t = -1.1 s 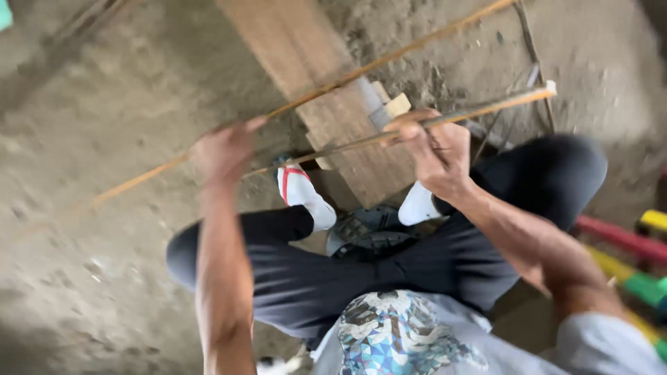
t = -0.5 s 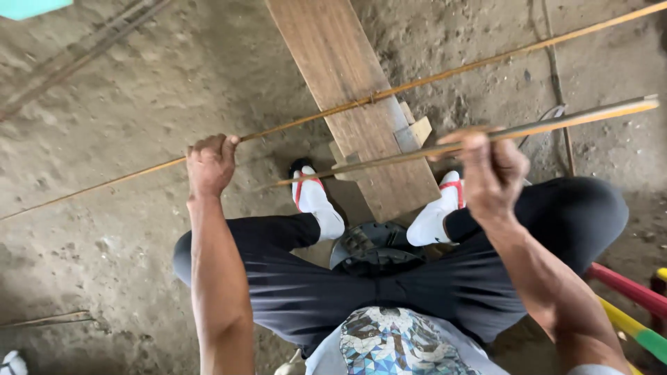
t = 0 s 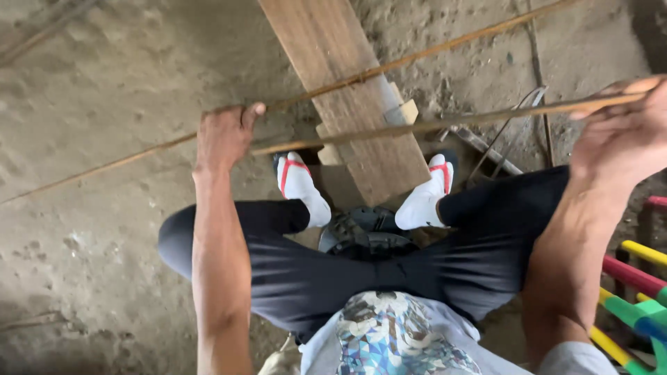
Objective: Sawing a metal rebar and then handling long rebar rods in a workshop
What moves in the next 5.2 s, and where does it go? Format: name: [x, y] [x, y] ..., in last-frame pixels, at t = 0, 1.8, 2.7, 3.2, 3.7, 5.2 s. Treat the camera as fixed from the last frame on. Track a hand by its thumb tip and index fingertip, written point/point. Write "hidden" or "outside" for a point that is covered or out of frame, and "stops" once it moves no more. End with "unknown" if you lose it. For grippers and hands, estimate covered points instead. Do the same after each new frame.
long rusty rebar rod: [292, 102] [273, 118] [296, 108] [305, 103] [359, 81] [617, 13]
shorter rusty rebar piece: [459, 121] [485, 110] [483, 94] [453, 96] [486, 75] [623, 21]
left hand: [260, 111]/[244, 129] [260, 118]/[255, 121] [332, 131]/[320, 109] [304, 115]/[294, 112] [339, 135]/[334, 115] [520, 65]/[518, 54]
right hand: [656, 99]/[626, 104] outside outside outside/[659, 59] outside outside

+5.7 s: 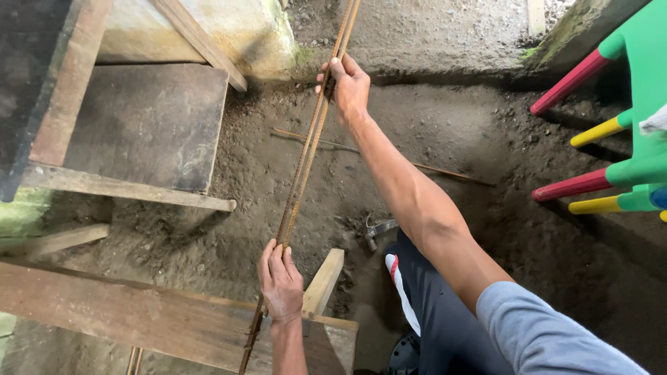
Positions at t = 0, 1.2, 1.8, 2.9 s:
long rusty rebar rod: [293, 185] [303, 159] [297, 173] [301, 177]

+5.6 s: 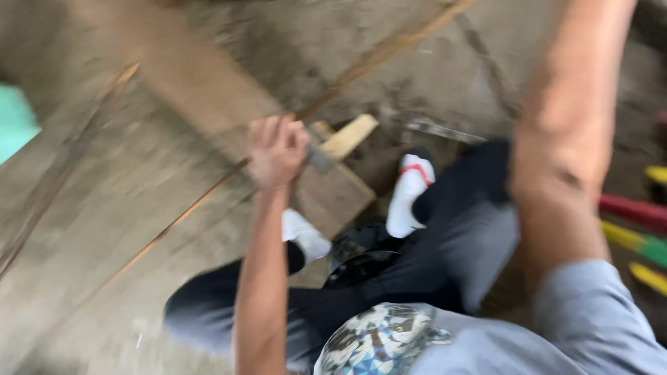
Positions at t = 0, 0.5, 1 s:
shorter rusty rebar piece: hidden [566, 41] [529, 84]

